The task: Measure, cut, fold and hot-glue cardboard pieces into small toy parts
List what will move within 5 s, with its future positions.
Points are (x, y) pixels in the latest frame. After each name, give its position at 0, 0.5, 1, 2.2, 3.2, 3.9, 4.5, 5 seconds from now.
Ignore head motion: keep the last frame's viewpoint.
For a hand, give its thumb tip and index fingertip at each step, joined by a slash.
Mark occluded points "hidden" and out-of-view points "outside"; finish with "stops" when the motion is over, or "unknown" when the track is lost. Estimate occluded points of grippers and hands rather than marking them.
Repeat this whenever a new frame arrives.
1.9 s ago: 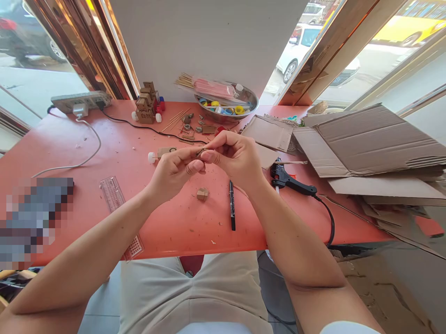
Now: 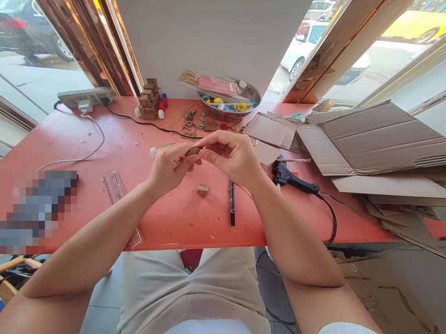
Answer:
creased cardboard strip: (194, 151) (196, 150) (195, 150) (200, 158) (197, 159) (197, 143) (193, 142) (195, 141)
left hand: (204, 150)/(194, 167) (197, 151)/(193, 167) (201, 153)/(192, 165) (219, 166)/(197, 176) (203, 145)/(198, 171) (201, 145)/(199, 147) (206, 149)/(192, 147) (207, 145)/(192, 144)
right hand: (188, 151)/(193, 156) (195, 148)/(192, 153) (198, 149)/(201, 154) (189, 153)/(213, 168) (189, 151)/(210, 166) (183, 151)/(190, 139) (186, 145)/(203, 145) (191, 139)/(204, 133)

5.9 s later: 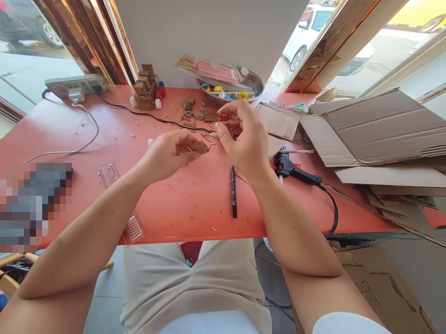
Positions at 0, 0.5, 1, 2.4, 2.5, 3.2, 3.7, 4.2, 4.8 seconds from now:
creased cardboard strip: (222, 122) (204, 137) (199, 135) (205, 129) (205, 133) (205, 135) stops
small folded cardboard piece: (199, 147) (193, 133) (191, 135) (190, 133) (190, 134) (198, 141) (197, 141) (194, 138) (193, 137)
left hand: (201, 157)/(198, 152) (203, 142)/(190, 133) (198, 130)/(187, 129) (194, 129)/(195, 126) (194, 128)/(195, 128) (198, 138)/(200, 130) (201, 136)/(200, 137) (197, 130)/(195, 140) (197, 135)/(197, 135)
right hand: (205, 125)/(210, 120) (200, 140)/(201, 141) (197, 145)/(192, 147) (199, 138)/(199, 128) (196, 143)/(200, 130) (202, 137)/(190, 130) (197, 146)/(189, 133) (197, 141)/(186, 130) (195, 144)/(184, 128)

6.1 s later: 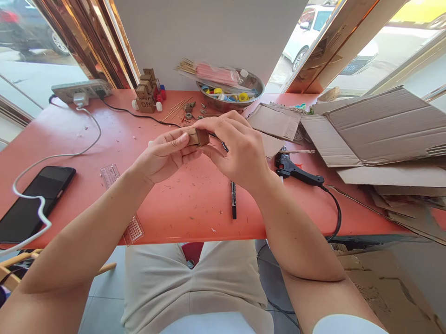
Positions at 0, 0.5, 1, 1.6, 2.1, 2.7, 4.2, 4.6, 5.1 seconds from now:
left hand: (193, 134)/(197, 136) (195, 134)/(198, 134) (196, 137)/(195, 139) (200, 136)/(205, 134) (207, 143)/(204, 127) (207, 145)/(202, 130) (213, 147)/(191, 154) (206, 148)/(203, 142) (201, 150)/(212, 127)
right hand: (198, 143)/(186, 130) (199, 141)/(185, 131) (198, 141)/(189, 132) (194, 141)/(191, 127) (200, 138)/(201, 142) (188, 135)/(199, 146) (192, 147)/(187, 138) (195, 146)/(187, 132) (189, 142)/(193, 140)

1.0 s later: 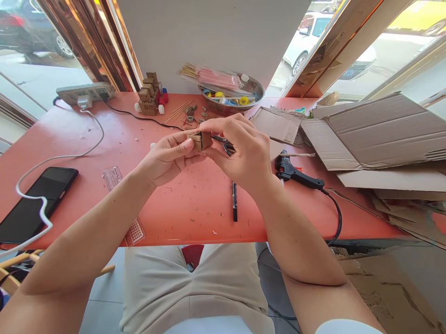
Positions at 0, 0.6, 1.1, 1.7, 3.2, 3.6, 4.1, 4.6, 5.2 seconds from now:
left hand: (198, 140)/(197, 142) (202, 139)/(206, 137) (209, 146)/(205, 130) (208, 148)/(204, 133) (215, 151)/(192, 157) (207, 151)/(205, 144) (203, 153)/(214, 130) (207, 157)/(213, 129) (204, 151)/(208, 124)
right hand: (200, 144)/(191, 135) (196, 144)/(193, 130) (201, 141)/(203, 144) (190, 138)/(200, 149) (193, 150)/(188, 141) (196, 149)/(189, 135) (191, 145)/(195, 143) (191, 143)/(198, 142) (191, 140)/(193, 139)

